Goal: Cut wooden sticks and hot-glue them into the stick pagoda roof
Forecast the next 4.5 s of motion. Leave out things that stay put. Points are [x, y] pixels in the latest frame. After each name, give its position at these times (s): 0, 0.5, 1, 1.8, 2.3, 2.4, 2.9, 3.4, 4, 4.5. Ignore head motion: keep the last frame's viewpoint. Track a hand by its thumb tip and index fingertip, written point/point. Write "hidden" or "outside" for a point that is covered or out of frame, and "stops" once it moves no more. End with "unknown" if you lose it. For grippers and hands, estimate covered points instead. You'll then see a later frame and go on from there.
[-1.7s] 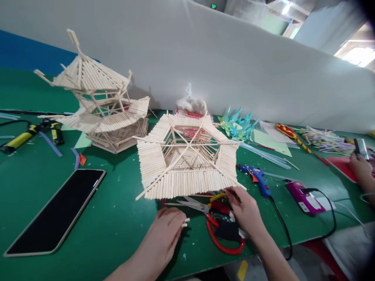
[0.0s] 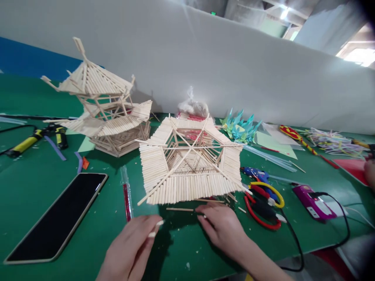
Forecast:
short wooden stick pieces: [156, 229] [149, 226] [154, 214] [172, 214] [163, 213] [159, 222] [150, 229] [153, 212] hidden hidden
short wooden stick: [180, 209] [174, 222] stops
left hand: [153, 233]/[162, 223] [160, 212]/[163, 211] [159, 218]/[164, 216] [170, 222]/[176, 219] [169, 214]/[171, 218] [168, 209]/[171, 216] [163, 214]/[165, 217] [162, 211]/[162, 222] [165, 220]/[176, 211] [166, 209]/[170, 217]
right hand: [203, 217]/[196, 215] [186, 213]/[183, 212] [181, 207]/[179, 204] [196, 230]/[190, 223] [213, 218]/[206, 212] [214, 215]/[206, 211] [207, 215]/[200, 203] [181, 222]/[173, 218] [188, 217]/[183, 210] [190, 217]/[184, 210]

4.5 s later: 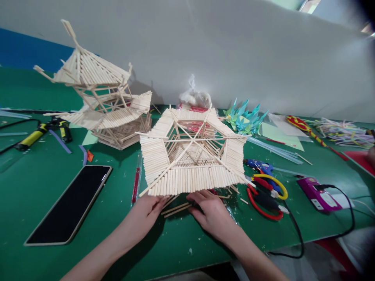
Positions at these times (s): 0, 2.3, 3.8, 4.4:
long wooden stick: [208, 194] [208, 194] [235, 215] [230, 209]
right hand: [192, 207]/[186, 200] [242, 183]/[238, 182] [219, 237]/[209, 228] [224, 213]/[215, 213]

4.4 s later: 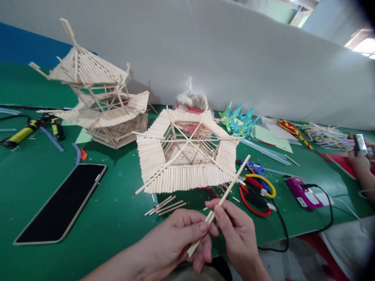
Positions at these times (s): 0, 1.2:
right hand: [216, 209]/[207, 209] [208, 208]/[210, 221]

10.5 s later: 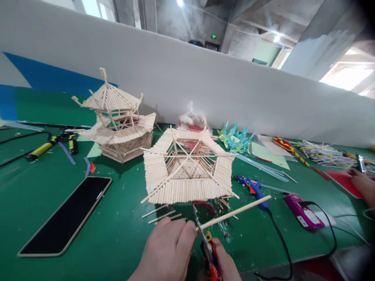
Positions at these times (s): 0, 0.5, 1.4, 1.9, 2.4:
red and yellow handled scissors: [208, 248] [209, 248] [214, 260] [214, 258] [214, 255]
long wooden stick: [225, 217] [226, 218] [230, 227] [226, 224] [224, 223]
left hand: [188, 235]/[194, 246] [195, 235]/[200, 244] [199, 240]/[201, 265] [200, 238]/[202, 261] [199, 238]/[203, 259]
right hand: [202, 250]/[200, 249] [208, 238]/[197, 253] [214, 244]/[206, 258] [210, 251]/[205, 255] [210, 245]/[201, 257]

